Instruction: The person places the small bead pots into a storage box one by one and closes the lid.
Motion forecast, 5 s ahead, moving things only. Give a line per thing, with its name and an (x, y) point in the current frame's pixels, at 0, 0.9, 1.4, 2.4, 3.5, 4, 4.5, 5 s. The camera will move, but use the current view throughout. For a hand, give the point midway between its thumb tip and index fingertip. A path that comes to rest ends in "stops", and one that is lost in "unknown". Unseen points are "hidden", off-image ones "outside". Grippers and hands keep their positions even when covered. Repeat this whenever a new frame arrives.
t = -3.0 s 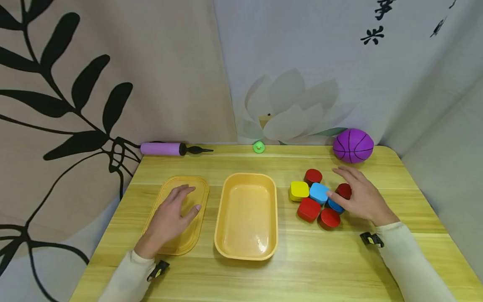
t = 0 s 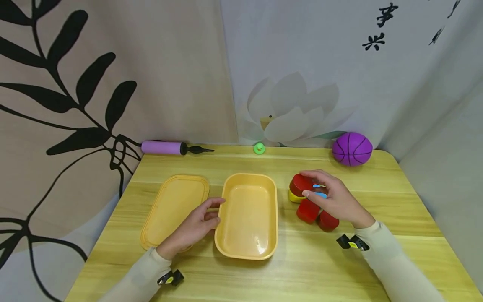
round red bead pot: (301, 185) (248, 203) (236, 226) (231, 238) stops
right hand: (297, 183) (242, 201) (228, 225) (229, 226) (298, 196) (327, 197) (330, 204) (332, 203)

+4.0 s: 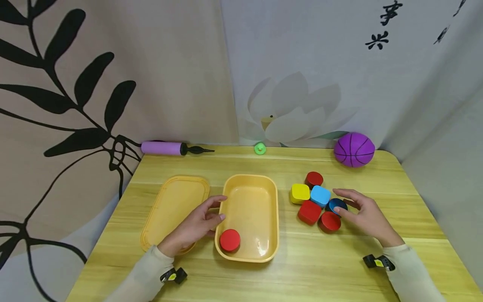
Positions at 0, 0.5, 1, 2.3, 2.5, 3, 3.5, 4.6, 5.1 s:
round blue bead pot: (337, 206) (337, 207) (338, 206) (297, 201) (283, 205) (260, 223) (252, 242) stops
right hand: (329, 199) (332, 205) (333, 204) (292, 200) (277, 205) (253, 222) (243, 243) (249, 232) (268, 209)

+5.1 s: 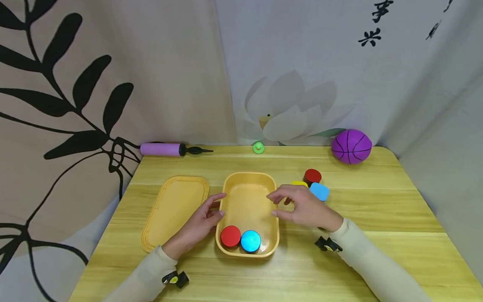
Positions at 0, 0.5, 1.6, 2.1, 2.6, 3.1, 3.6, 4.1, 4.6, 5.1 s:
round red bead pot: (312, 177) (312, 177) (310, 175) (310, 170) (296, 168) (270, 176) (248, 192) (236, 211) (232, 218) (233, 218)
right hand: (266, 206) (296, 176) (301, 172) (303, 167) (288, 165) (262, 175) (239, 192) (226, 212) (223, 219) (227, 212)

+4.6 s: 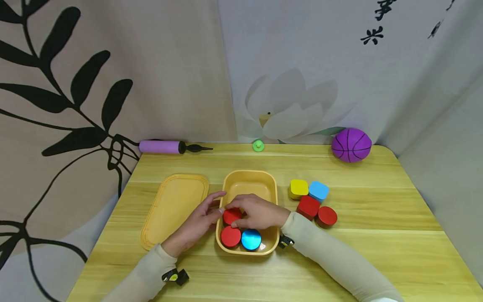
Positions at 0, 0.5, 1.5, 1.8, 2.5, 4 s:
square light blue bead pot: (318, 190) (318, 190) (318, 190) (318, 190) (319, 190) (307, 179)
right hand: (224, 217) (227, 210) (290, 182) (303, 181) (309, 189) (299, 178)

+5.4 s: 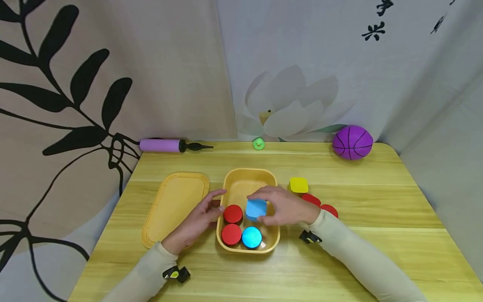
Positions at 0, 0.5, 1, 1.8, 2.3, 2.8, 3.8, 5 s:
square light blue bead pot: (257, 209) (252, 217) stops
round red bead pot: (330, 211) (330, 211) (330, 211) (330, 211) (330, 211) (327, 214) (333, 206) (284, 180)
right hand: (248, 209) (244, 219) (245, 216) (287, 190) (310, 197) (317, 209) (327, 204) (278, 180)

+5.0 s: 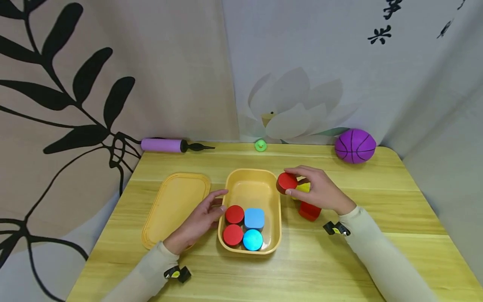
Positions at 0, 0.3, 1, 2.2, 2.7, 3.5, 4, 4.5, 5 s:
round red bead pot: (287, 183) (270, 183) (242, 189) (237, 198) stops
square yellow bead pot: (303, 187) (303, 187) (303, 187) (303, 187) (303, 187) (303, 187) (303, 190) (303, 186) (297, 179)
right hand: (280, 182) (264, 183) (235, 189) (233, 190) (254, 182) (288, 183) (290, 187) (290, 185) (284, 177)

